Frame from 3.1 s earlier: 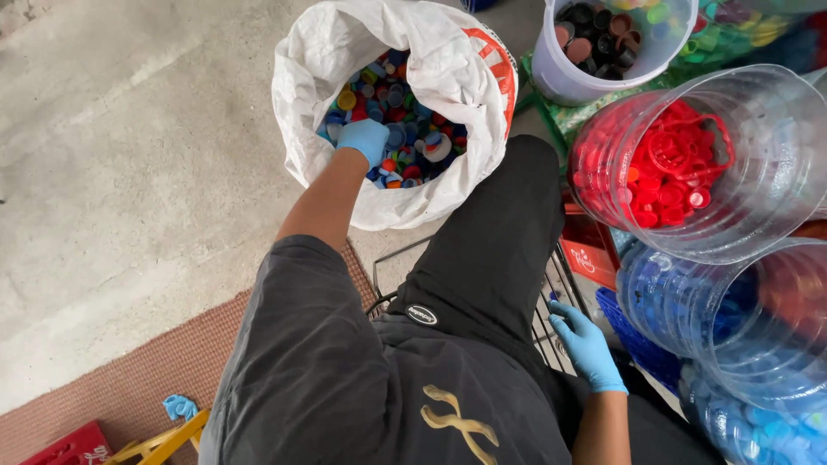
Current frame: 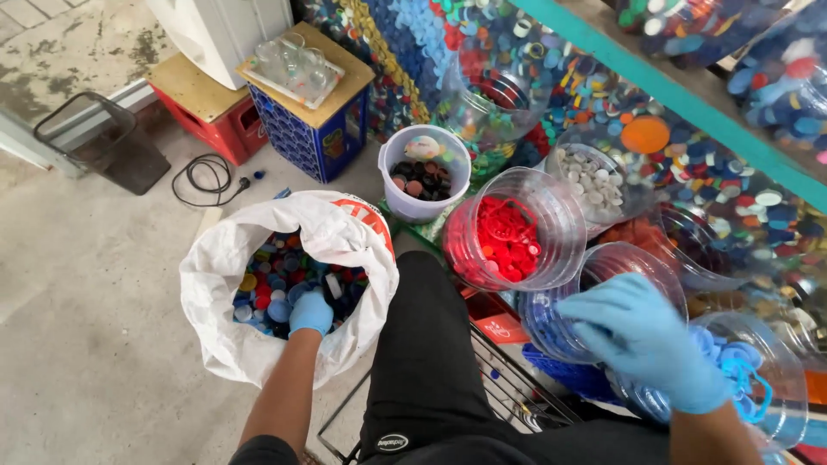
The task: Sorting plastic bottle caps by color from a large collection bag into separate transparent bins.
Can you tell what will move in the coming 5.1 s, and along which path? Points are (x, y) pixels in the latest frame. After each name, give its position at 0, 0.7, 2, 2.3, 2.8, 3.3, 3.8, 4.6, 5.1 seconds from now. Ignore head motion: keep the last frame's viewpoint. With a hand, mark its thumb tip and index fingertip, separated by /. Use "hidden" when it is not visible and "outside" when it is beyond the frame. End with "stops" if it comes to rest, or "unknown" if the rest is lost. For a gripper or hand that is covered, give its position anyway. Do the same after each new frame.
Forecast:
handful of mixed bottle caps: hidden (316, 295) (327, 286) (328, 285) (322, 298) (313, 286) (338, 278) (511, 307) (591, 341)
lime green bottle cap: hidden hidden (378, 237) (436, 221) hidden hidden hidden hidden hidden
light blue bottle cap: hidden hidden hidden hidden hidden (320, 278) (397, 287) (534, 303) (639, 341)
gold bottle cap: hidden hidden hidden hidden hidden hidden hidden (519, 308) (602, 345)
left hand: (321, 304)/(324, 300) (316, 274)/(318, 274) (331, 271)/(327, 260) (333, 270)/(328, 260) (323, 282)/(321, 275) (311, 277)/(311, 259) (342, 269)/(336, 261) (521, 294)/(518, 289) (603, 334)/(596, 326)
right hand: (579, 321)/(564, 306) (327, 317)/(321, 284) (382, 237)/(375, 223) (446, 220)/(441, 205) unknown

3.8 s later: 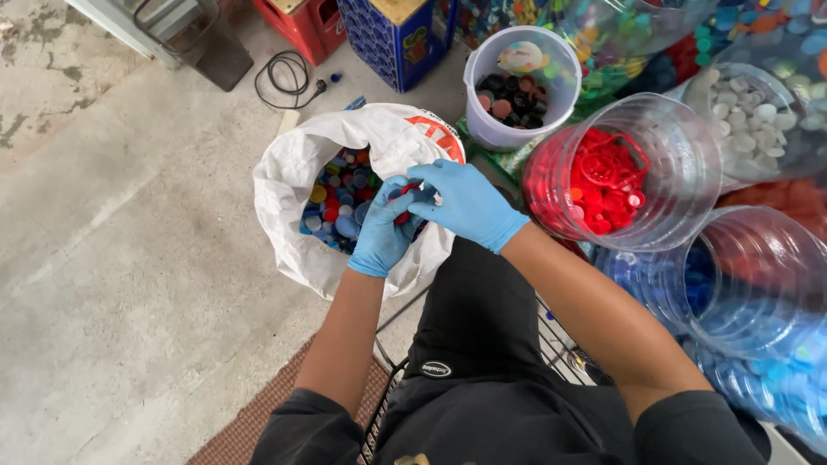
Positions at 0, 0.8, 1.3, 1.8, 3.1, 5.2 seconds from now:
handful of mixed bottle caps: (406, 201) (594, 261) (684, 315) (689, 317) (663, 295) hidden
light blue bottle cap: (467, 220) (624, 262) (754, 330) outside hidden hidden
gold bottle cap: hidden (604, 263) (697, 321) (701, 322) (774, 321) hidden
left hand: (411, 192)/(406, 183) (611, 249)/(607, 242) (703, 309)/(697, 299) (706, 311)/(704, 302) (676, 285)/(665, 281) (337, 174)/(344, 175)
right hand: (409, 209)/(405, 177) (616, 273)/(634, 239) (762, 338)/(772, 324) outside (752, 321)/(794, 309) unknown

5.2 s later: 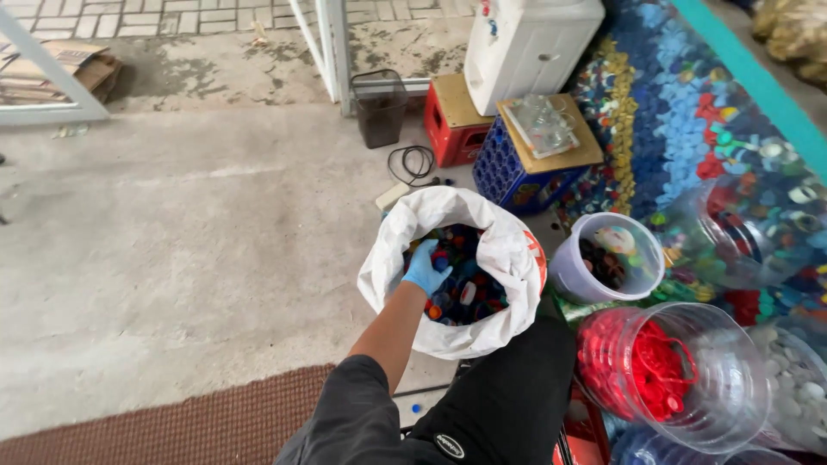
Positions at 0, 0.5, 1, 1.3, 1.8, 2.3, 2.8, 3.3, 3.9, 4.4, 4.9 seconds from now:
handful of red and blue bottle caps: (438, 260) (428, 267) (429, 275) (437, 275) (447, 287) (460, 277) (448, 274) (466, 273) (523, 304) (630, 401) (631, 414)
red bottle cap: hidden hidden hidden hidden hidden (474, 269) (540, 256) (811, 361) hidden hidden hidden
small red bottle cap: hidden hidden hidden hidden hidden hidden (452, 267) (468, 266) (527, 298) (630, 356) (795, 448)
left hand: (436, 238)/(438, 243) (425, 247)/(424, 252) (433, 262)/(429, 259) (441, 262)/(441, 259) (458, 281)/(456, 278) (470, 271)/(470, 264) (452, 252)/(460, 260) (466, 244)/(478, 264) (534, 274)/(537, 295) (663, 389)/(655, 395) (655, 406)/(669, 409)

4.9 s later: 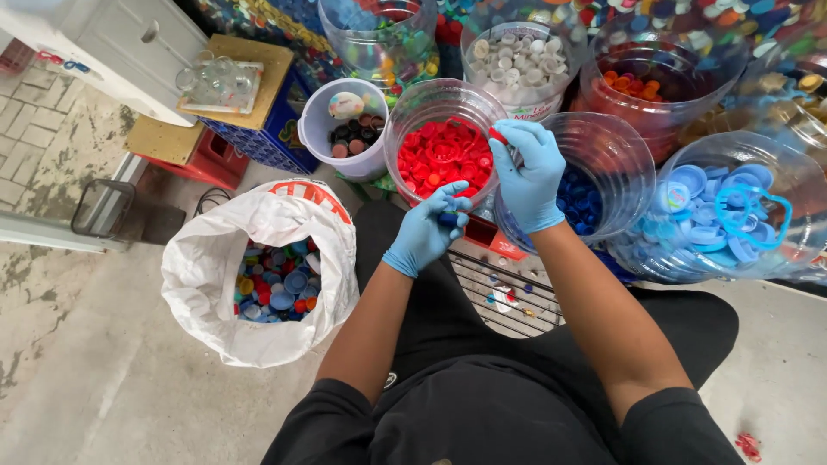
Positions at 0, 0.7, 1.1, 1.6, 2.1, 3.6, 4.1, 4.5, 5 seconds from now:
handful of red and blue bottle caps: (448, 217) (476, 230) (528, 227) (548, 222) (554, 226) hidden hidden hidden hidden
left hand: (449, 196)/(464, 183) (481, 196)/(490, 193) (528, 224)/(544, 197) (544, 211)/(555, 205) (550, 214)/(548, 208) outside (294, 247)/(290, 263) (321, 258)/(291, 245) (316, 272)/(316, 270)
right hand: (487, 139)/(495, 128) (482, 219)/(475, 191) (780, 154)/(799, 133) (770, 181)/outside (545, 238)/(556, 205) (502, 281)/(494, 274) (502, 275)/(495, 271) stops

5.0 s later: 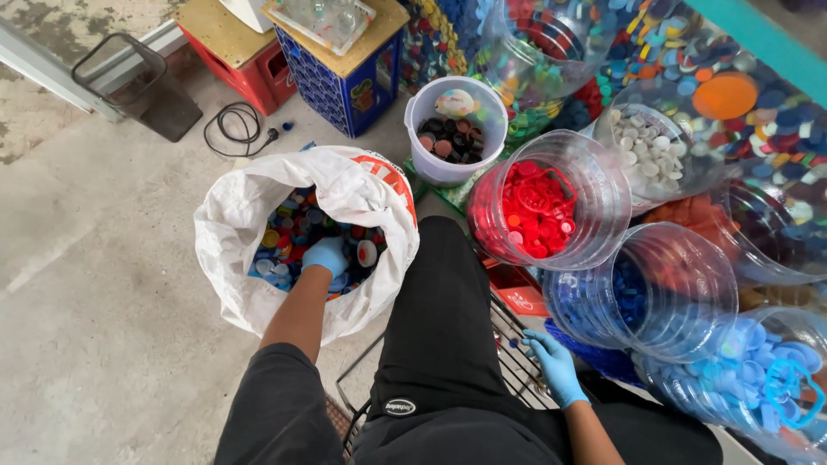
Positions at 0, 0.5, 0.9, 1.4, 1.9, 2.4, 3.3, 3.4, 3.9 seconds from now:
large white lid with teal stain: (367, 253) (367, 253) (367, 253) (367, 253) (367, 253) (367, 253) (351, 249) (343, 247) (363, 264)
left hand: (346, 258)/(344, 255) (377, 236)/(356, 222) (354, 252)/(343, 239) (328, 243)/(319, 229) (351, 259)/(352, 251) (361, 258)/(355, 250) (361, 259)/(357, 253) (355, 234)/(348, 233) (376, 253)/(387, 266)
right hand: (531, 342)/(524, 332) (538, 348)/(530, 339) (533, 345)/(527, 337) (534, 347)/(528, 337) (535, 347)/(529, 337) (535, 347)/(527, 337) (536, 347)/(527, 338) (530, 348)/(521, 337) (379, 299)/(376, 243)

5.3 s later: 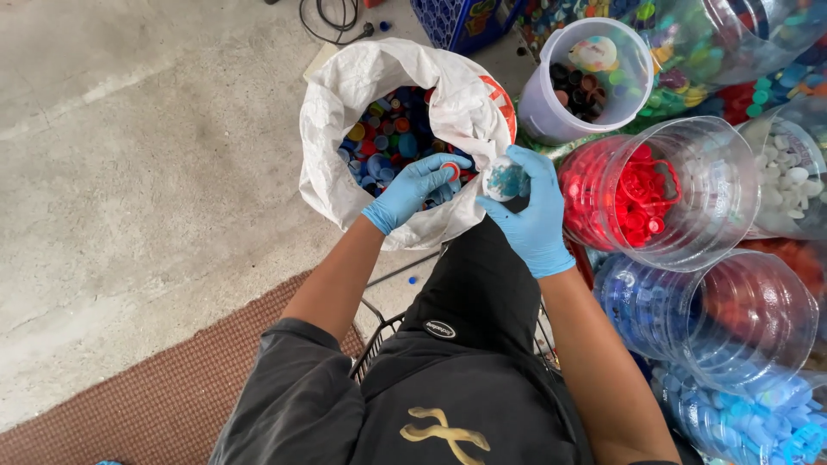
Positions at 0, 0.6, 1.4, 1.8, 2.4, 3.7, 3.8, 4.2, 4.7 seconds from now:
white woven sack of mixed caps: (406, 139) (406, 139) (406, 139) (383, 148) (356, 165) (367, 162) stops
large white lid with teal stain: (505, 181) (512, 183) (466, 182) (420, 206) (429, 190) (486, 160) (569, 130) hidden hidden
red cap with white rim: (450, 171) (441, 176) (414, 185) hidden hidden hidden hidden hidden hidden
left hand: (454, 169)/(465, 163) (442, 176)/(455, 167) (424, 192)/(419, 179) (378, 218)/(332, 174) (318, 186)/(256, 163) (343, 181)/(309, 137) (347, 179)/(324, 139) (380, 179)/(362, 140) (365, 159)/(364, 141)
right hand: (473, 197)/(513, 149) (493, 197)/(521, 160) (462, 193)/(468, 159) (420, 212)/(405, 184) (418, 203)/(422, 165) (465, 161)/(477, 136) (574, 131)/(575, 113) (498, 139)/(487, 118) (402, 186)/(385, 177)

